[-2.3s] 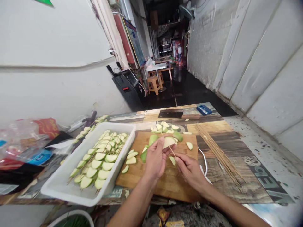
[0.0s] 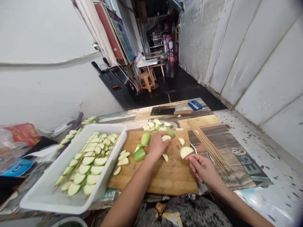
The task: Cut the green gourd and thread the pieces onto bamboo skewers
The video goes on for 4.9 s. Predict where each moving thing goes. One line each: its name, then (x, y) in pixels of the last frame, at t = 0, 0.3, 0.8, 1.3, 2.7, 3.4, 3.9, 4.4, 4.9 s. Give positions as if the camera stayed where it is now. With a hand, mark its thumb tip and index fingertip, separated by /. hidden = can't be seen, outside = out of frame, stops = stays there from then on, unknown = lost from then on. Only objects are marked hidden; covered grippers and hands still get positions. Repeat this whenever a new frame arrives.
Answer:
bamboo skewer: (182, 147) (172, 152) (167, 154) (166, 155) (166, 153) (165, 152) stops
large half-moon gourd slice: (186, 152) (178, 160) (175, 162) (173, 164) (173, 162) (170, 159) stops
half-moon gourd slice: (166, 138) (156, 137) (152, 140) (151, 140) (154, 138) stops
left hand: (170, 139)/(167, 138) (159, 136)/(156, 131) (153, 138)/(153, 134) (150, 137)/(152, 137) (152, 136)/(153, 136) (153, 135)/(155, 133) (151, 135)/(154, 133) (154, 135)/(156, 134) (156, 137)/(155, 135)
right hand: (189, 157)/(186, 160) (183, 164)/(180, 170) (180, 169)/(175, 171) (178, 169)/(175, 174) (178, 167)/(175, 172) (174, 163)/(170, 168) stops

